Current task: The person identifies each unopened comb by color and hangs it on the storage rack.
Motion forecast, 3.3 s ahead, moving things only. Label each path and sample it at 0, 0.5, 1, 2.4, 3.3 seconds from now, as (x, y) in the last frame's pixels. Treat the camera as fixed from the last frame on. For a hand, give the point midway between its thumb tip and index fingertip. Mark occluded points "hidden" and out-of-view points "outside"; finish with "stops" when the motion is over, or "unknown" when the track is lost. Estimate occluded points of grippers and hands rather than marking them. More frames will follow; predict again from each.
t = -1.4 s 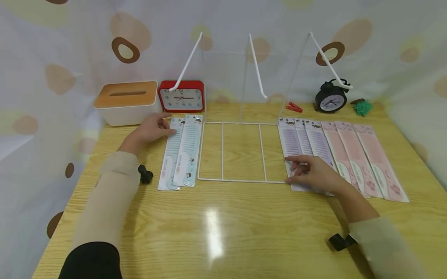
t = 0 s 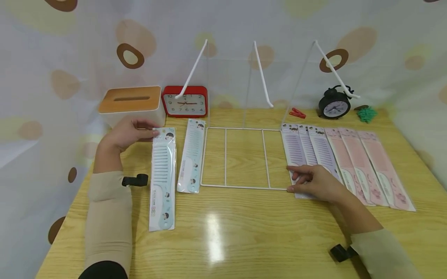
packaged light blue comb: (163, 177) (175, 169) (178, 156) (196, 118) (208, 92)
left hand: (167, 131) (170, 126) (163, 103) (191, 72) (203, 65)

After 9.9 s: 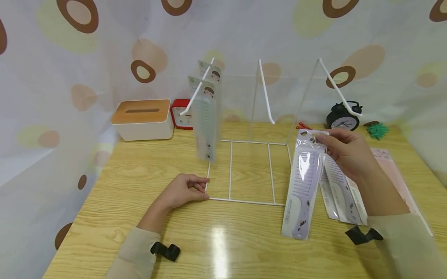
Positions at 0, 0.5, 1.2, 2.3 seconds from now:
packaged purple comb: (304, 183) (280, 175) (265, 160) (248, 107)
right hand: (318, 135) (301, 135) (277, 114) (272, 78)

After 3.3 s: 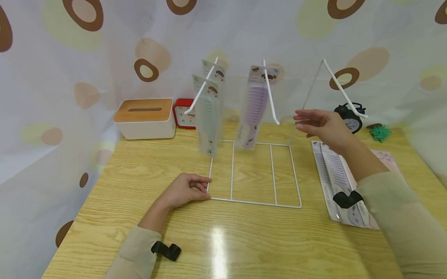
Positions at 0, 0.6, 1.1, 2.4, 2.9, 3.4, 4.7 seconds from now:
packaged purple comb: (342, 182) (342, 182) (341, 183) (324, 184) (276, 183) (270, 171) (259, 128)
right hand: (298, 120) (321, 142) (322, 148) (326, 142) (297, 135) (284, 122) (293, 113)

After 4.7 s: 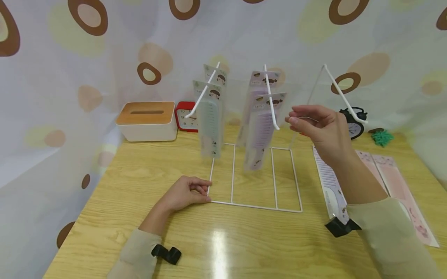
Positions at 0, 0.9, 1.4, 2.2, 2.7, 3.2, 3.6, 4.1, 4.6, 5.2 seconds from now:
packaged purple comb: (330, 185) (330, 185) (332, 185) (329, 191) (327, 178) (305, 182) (279, 175) (265, 165) (260, 154) (261, 152)
right hand: (293, 117) (326, 149) (327, 149) (324, 148) (340, 131) (328, 136) (298, 127) (286, 122) (286, 125) (310, 135)

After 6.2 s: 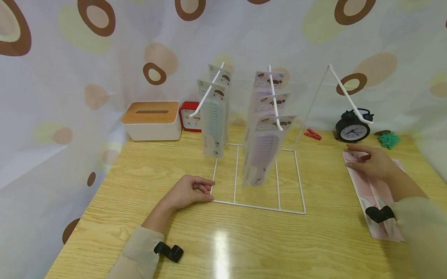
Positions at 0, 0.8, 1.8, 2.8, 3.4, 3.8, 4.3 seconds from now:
packaged pink comb: (366, 194) (360, 194) (344, 177) (334, 154) (316, 119) (314, 108) (315, 111)
right hand: (345, 154) (344, 149) (377, 143) (360, 107) (339, 85) (339, 88) (358, 145)

